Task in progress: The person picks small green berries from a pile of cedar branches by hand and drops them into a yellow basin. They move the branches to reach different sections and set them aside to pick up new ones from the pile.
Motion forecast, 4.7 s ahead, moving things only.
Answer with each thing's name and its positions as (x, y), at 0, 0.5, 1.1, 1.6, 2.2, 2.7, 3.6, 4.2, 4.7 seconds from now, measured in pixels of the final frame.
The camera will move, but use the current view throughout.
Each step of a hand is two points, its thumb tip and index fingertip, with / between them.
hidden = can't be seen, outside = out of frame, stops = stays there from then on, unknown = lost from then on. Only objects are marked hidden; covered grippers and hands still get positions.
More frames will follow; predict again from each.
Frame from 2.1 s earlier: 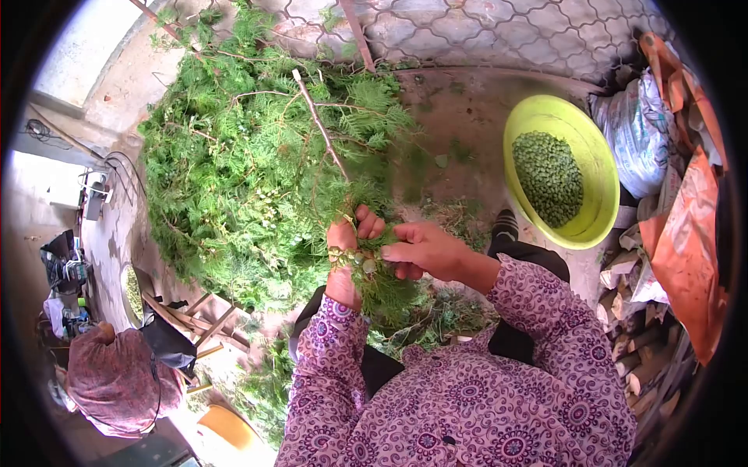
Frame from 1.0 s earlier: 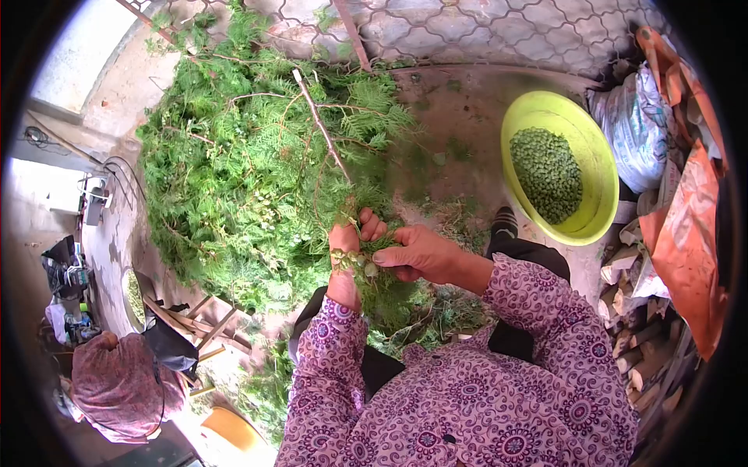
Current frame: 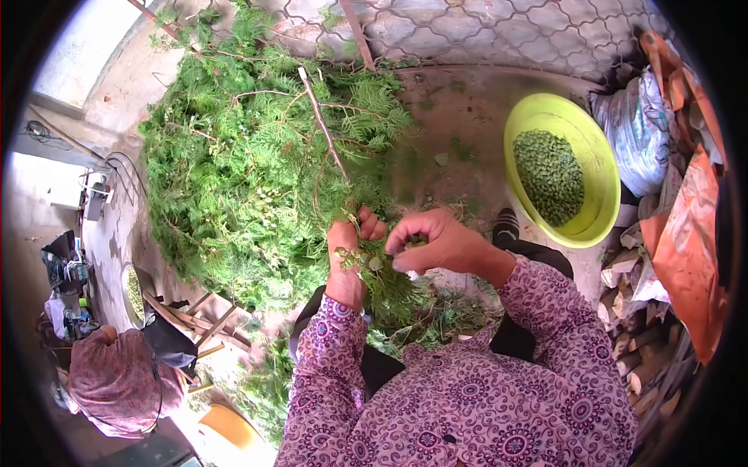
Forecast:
cedar branch with green berries: (349, 187) (362, 186) (354, 185) (356, 184) (363, 187) (376, 184) (367, 185) stops
left hand: (352, 207)/(357, 212) (366, 207)/(370, 205) (356, 212)/(360, 195) (363, 203)/(366, 194) (370, 204)/(369, 199) (376, 204)/(368, 196) (374, 203)/(366, 196) (380, 207)/(371, 203) (384, 208)/(375, 202)
right hand: (400, 265)/(395, 254) (401, 269)/(398, 258) (543, 141)/(545, 117) (400, 255)/(400, 247) (397, 266)/(401, 253) (415, 277)/(421, 275) (403, 268)/(407, 268) (395, 283)/(396, 252) (409, 260)/(414, 250)

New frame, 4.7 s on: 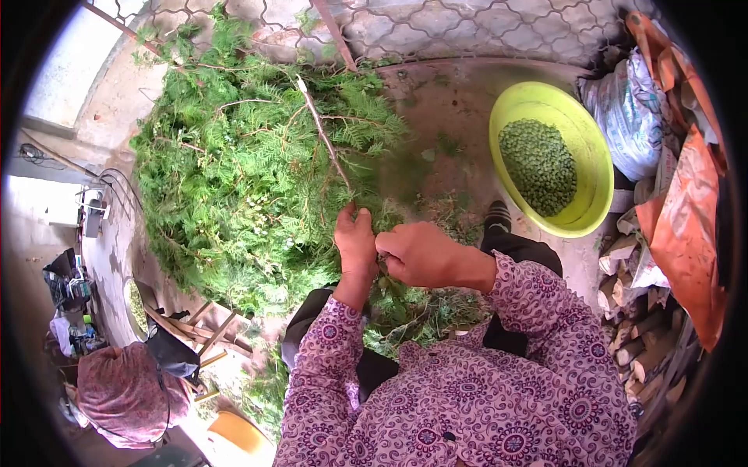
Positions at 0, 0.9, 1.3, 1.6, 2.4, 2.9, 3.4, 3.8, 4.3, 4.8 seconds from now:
cedar branch with green berries: (351, 193) (353, 193) (352, 192) (351, 192) (352, 195) (340, 198) (337, 195) (337, 194) (330, 197) (337, 197)
left hand: (366, 211)/(358, 205) (366, 213)/(361, 207) (360, 212)/(356, 205) (364, 215)/(358, 212) (355, 215)/(354, 211) (349, 210)/(349, 208) (348, 213)/(348, 209) (346, 211)/(346, 206) (336, 212)/(341, 209) (345, 210)/(345, 206)
right hand: (390, 263)/(394, 252) (384, 268)/(375, 244) (392, 281)/(377, 264) (385, 221)/(390, 232) (382, 252)/(387, 258) (366, 291)/(380, 271) (377, 283)/(384, 265) (394, 274)/(397, 258) (380, 287)/(389, 270) (373, 286)/(385, 265)

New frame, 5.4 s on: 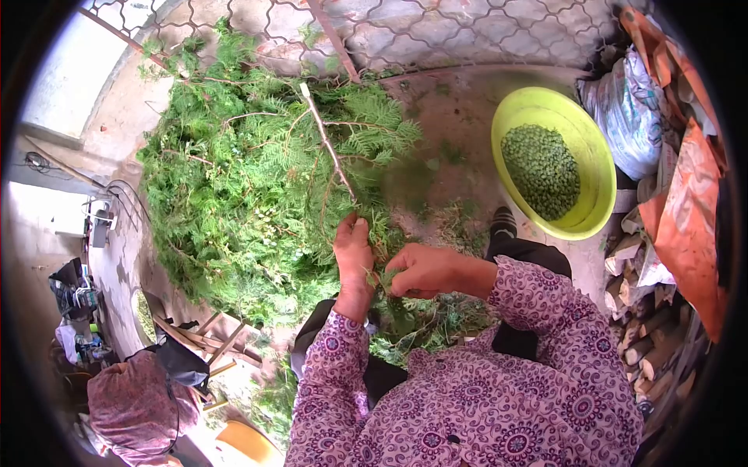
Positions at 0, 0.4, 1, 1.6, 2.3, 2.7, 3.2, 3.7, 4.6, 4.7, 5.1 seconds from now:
cedar branch with green berries: (354, 200) (323, 197) (325, 191) (405, 195) (409, 191) (426, 191) (419, 189) (363, 200) (310, 214) stops
left hand: (358, 221)/(358, 213) (314, 217)/(324, 207) (299, 257)/(313, 207) (378, 232)/(391, 219) (366, 231)/(394, 226) (297, 211)/(315, 208) (415, 246)/(395, 221) (379, 219)/(378, 211) (328, 213)/(342, 204) stops
right hand: (397, 292)/(400, 297) (488, 145)/(486, 140) (549, 122)/(557, 119) (429, 187)/(413, 150) (423, 178)/(405, 162) (459, 118)/(446, 119) (443, 125)/(438, 123) (453, 117)/(449, 106) (386, 229)/(390, 206) (384, 231)/(391, 213) (376, 250)/(385, 242)

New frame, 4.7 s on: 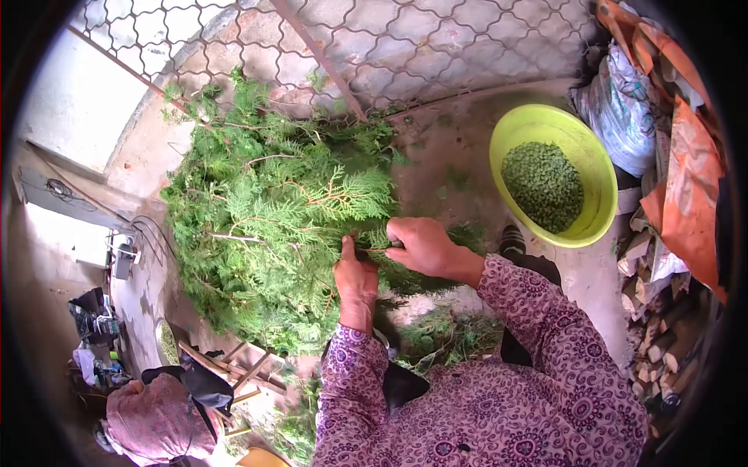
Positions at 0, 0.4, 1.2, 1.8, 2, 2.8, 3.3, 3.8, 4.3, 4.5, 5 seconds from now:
cedar branch with green berries: (328, 241) (324, 237) (312, 252) (313, 254) (314, 254) (312, 249) (310, 248) (307, 250) (296, 253) (293, 248) (361, 229)
left hand: (343, 238)/(355, 230) (341, 236)/(352, 228) (320, 241)/(329, 232) (320, 244)/(331, 235) (321, 243)/(332, 234) (285, 250)/(302, 241) (307, 248)/(322, 234) (315, 247)/(332, 236) (292, 259)/(309, 246) (328, 279)/(334, 265) (392, 271)/(399, 253)
right hand: (390, 253)/(394, 236) (381, 267)/(389, 260) (389, 261)/(388, 263) (393, 268)/(392, 251) (393, 265)/(394, 252) (488, 150)/(486, 141) (413, 226)/(418, 218) (389, 263)/(406, 253) (454, 184)/(451, 177) (498, 146)/(511, 120) (400, 255)/(397, 209)

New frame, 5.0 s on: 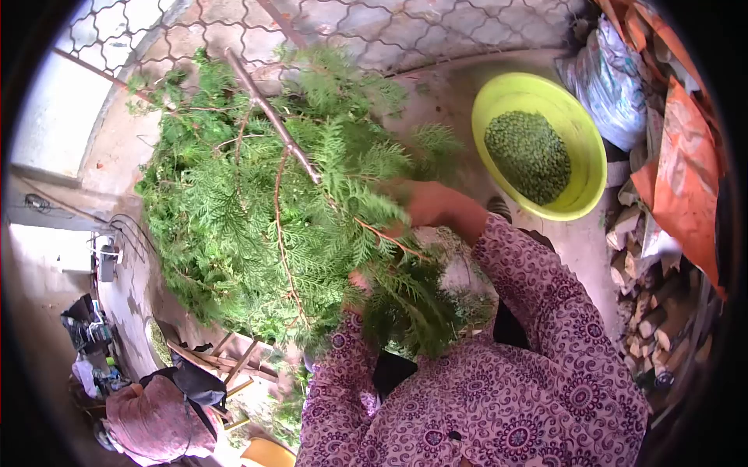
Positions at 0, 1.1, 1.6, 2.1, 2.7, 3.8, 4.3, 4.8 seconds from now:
cedar branch with green berries: (335, 210) (364, 193) hidden hidden hidden hidden (345, 231) (338, 230)
left hand: (371, 254)/(378, 234) (402, 240)/(391, 213) unknown
right hand: (379, 240)/(373, 187) (372, 205)/(381, 168) (372, 202)/(369, 159) (398, 227)/(396, 214) (381, 246)/(383, 232) (415, 175)/(409, 172) (448, 140)/(450, 123) (398, 239)/(393, 228)

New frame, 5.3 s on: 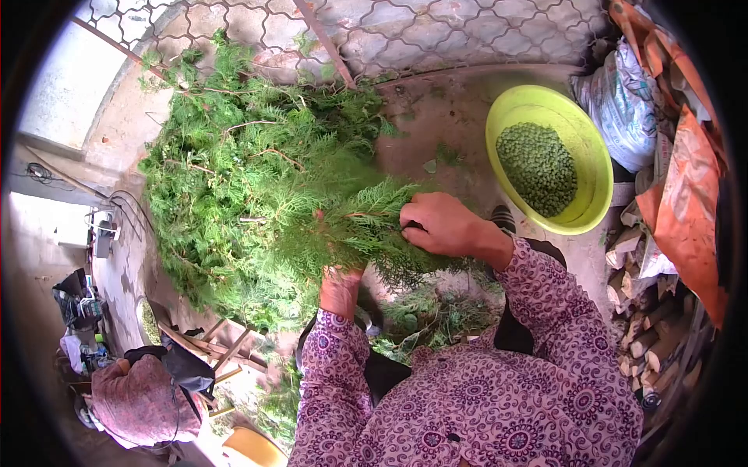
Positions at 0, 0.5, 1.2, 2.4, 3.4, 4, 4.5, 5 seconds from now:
cedar branch with green berries: (341, 224) (327, 230) (317, 230) (368, 255) (382, 311) (358, 291) (433, 278) (469, 260)
left hand: (320, 214)/(350, 201) (327, 223)/(344, 213) (296, 227)/(304, 219) (342, 285)/(369, 256) (390, 342)/(406, 308) (402, 343)/(414, 312) (399, 323)/(414, 296) (438, 306)/(455, 307)
right hand: (410, 233)/(410, 225) (412, 220)/(412, 215) (456, 156)/(446, 152) (433, 288)/(428, 281) (415, 265)/(413, 259) (440, 277)/(430, 263) (482, 290)/(470, 266) (504, 277)/(495, 269)

